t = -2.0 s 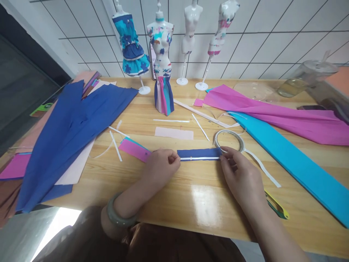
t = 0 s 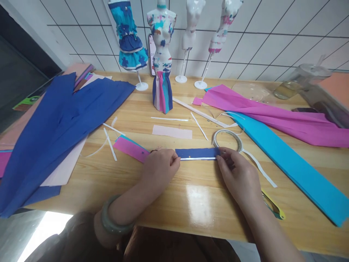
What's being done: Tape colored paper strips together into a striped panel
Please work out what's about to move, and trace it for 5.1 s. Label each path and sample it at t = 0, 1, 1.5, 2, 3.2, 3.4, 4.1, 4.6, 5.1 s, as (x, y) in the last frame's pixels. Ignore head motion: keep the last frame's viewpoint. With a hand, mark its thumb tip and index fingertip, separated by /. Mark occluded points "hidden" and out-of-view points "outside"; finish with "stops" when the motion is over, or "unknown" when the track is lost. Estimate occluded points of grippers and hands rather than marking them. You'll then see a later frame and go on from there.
white strip of double-sided tape with backing: (198, 159) (198, 158) (197, 158) (196, 158) (191, 161) (190, 162) (183, 164) stops
left hand: (175, 158)/(174, 166) (175, 158)/(174, 165) (176, 158)/(175, 165) (176, 158)/(175, 164) (174, 158)/(174, 163) (173, 158)/(173, 164) (166, 151)/(168, 142) (168, 151)/(170, 141) (176, 165)/(175, 167)
right hand: (220, 158)/(218, 150) (219, 159)/(217, 151) (218, 159)/(216, 151) (218, 159)/(215, 151) (193, 176)/(184, 161) (193, 176)/(184, 160) (192, 180)/(171, 169) (193, 182)/(179, 171) (203, 177)/(196, 162)

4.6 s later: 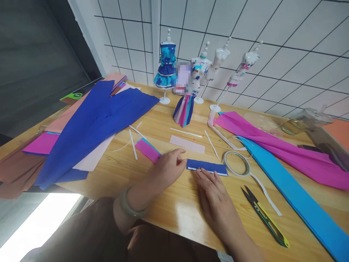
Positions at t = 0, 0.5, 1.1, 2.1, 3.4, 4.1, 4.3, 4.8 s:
dark blue paper strip: (207, 167) (207, 167) (207, 167) (207, 167) (207, 160) (201, 158) stops
white strip of double-sided tape with backing: (207, 172) (207, 172) (207, 172) hidden (201, 166) (204, 160) stops
left hand: (184, 160)/(186, 151) (190, 174)/(187, 175) (185, 159)/(187, 157) (187, 159)/(186, 151) (195, 153)/(204, 164) (201, 165)/(196, 173) (201, 170)/(197, 176) (197, 172)/(196, 177)
right hand: (204, 192)/(194, 179) (214, 189)/(208, 174) (208, 181)/(203, 170) (201, 173)/(194, 168) (213, 181)/(205, 174) (208, 178)/(203, 172) (203, 177)/(199, 175) (202, 177)/(198, 173)

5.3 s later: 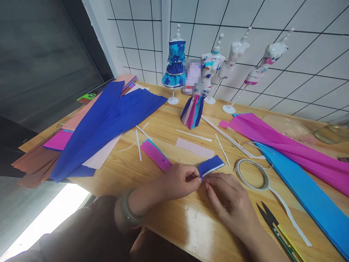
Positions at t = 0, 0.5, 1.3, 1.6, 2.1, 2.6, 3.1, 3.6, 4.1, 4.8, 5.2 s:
dark blue paper strip: (210, 166) (210, 166) (209, 166) (210, 166) (210, 166) (210, 167) (210, 167) (210, 168) (207, 169) (213, 170) (217, 171)
white strip of double-sided tape with backing: (213, 170) (213, 170) (212, 170) (213, 170) (213, 170) (213, 171) (213, 170) (213, 170) (215, 171) (232, 167) (251, 167)
left hand: (202, 182)/(199, 187) (201, 183)/(199, 186) (200, 184)/(197, 187) (200, 184)/(197, 186) (199, 184)/(198, 187) (199, 185)/(197, 187) (199, 184)/(198, 186) (199, 184)/(196, 185) (199, 184)/(197, 184) (196, 178)/(194, 179) (197, 178)/(194, 179)
right hand: (209, 188)/(203, 184) (207, 188)/(204, 185) (206, 189)/(202, 185) (206, 188)/(201, 185) (206, 188)/(202, 186) (206, 188)/(203, 189) (207, 188)/(203, 187) (207, 187)/(203, 187) (226, 176)/(225, 181) (263, 171)/(260, 173) (283, 173)/(278, 172)

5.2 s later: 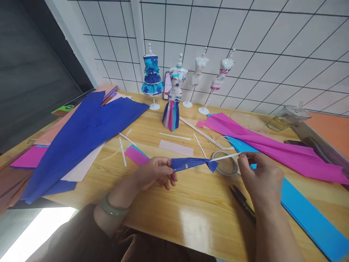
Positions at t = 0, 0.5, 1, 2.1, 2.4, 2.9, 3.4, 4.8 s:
dark blue paper strip: (192, 164) (192, 163) (188, 168) stops
magenta paper strip: (136, 156) (136, 156) (136, 156) (136, 156) (136, 156) (136, 156) (136, 156) (133, 165)
white strip of double-sided tape with backing: (224, 157) (237, 156) (242, 152) hidden hidden (244, 186) stops
left hand: (176, 172)/(174, 174) (176, 173)/(174, 176) (176, 174)/(173, 175) (172, 179)/(169, 178) (170, 180)/(169, 180) (169, 175)/(167, 177) (168, 179)/(169, 175) (141, 173)/(146, 173)
right hand: (242, 157)/(240, 157) (258, 157)/(256, 157) (269, 159)/(264, 159) (229, 191)/(223, 184) (213, 180)/(204, 171) (211, 179)/(206, 173) (209, 177)/(202, 166) (210, 179)/(209, 167)

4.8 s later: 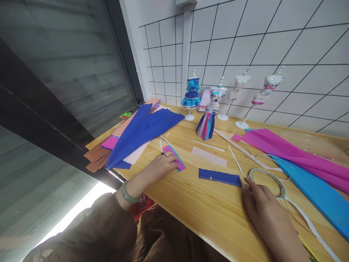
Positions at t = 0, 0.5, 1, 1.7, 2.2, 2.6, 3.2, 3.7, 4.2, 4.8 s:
magenta paper strip: (174, 158) (167, 134) (216, 210) (219, 187) (219, 189) (221, 189) (219, 186) stops
left hand: (177, 167)/(180, 169) (166, 134)/(165, 133) (238, 203)/(236, 196) (207, 182)/(205, 171) (199, 177)/(197, 180) (201, 179)/(202, 180) (202, 177)/(197, 181) (203, 175)/(197, 180) stops
right hand: (245, 191)/(244, 180) (246, 192)/(244, 178) (239, 201)/(230, 192) (244, 188)/(246, 177) (242, 191)/(246, 180) (248, 192)/(250, 180) (243, 189)/(248, 180) (243, 186)/(247, 179) stops

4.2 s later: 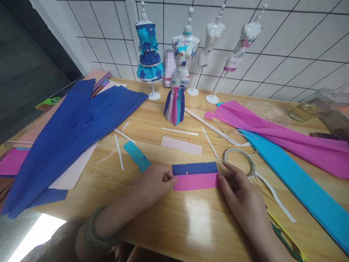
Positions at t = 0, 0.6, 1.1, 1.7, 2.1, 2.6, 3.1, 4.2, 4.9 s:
left hand: (176, 179)/(170, 186) (175, 178)/(171, 185) (174, 178)/(171, 186) (176, 177)/(170, 186) (175, 178)/(170, 186) (175, 179)/(171, 186) (176, 179)/(173, 183) (177, 189)/(180, 180) (176, 198)/(176, 188)
right hand: (220, 177)/(223, 165) (219, 178)/(222, 165) (220, 178)/(222, 165) (220, 179)/(222, 166) (220, 178)/(222, 166) (219, 184)/(219, 169) (202, 195)/(195, 178) (218, 191)/(213, 176) (221, 194)/(217, 180)

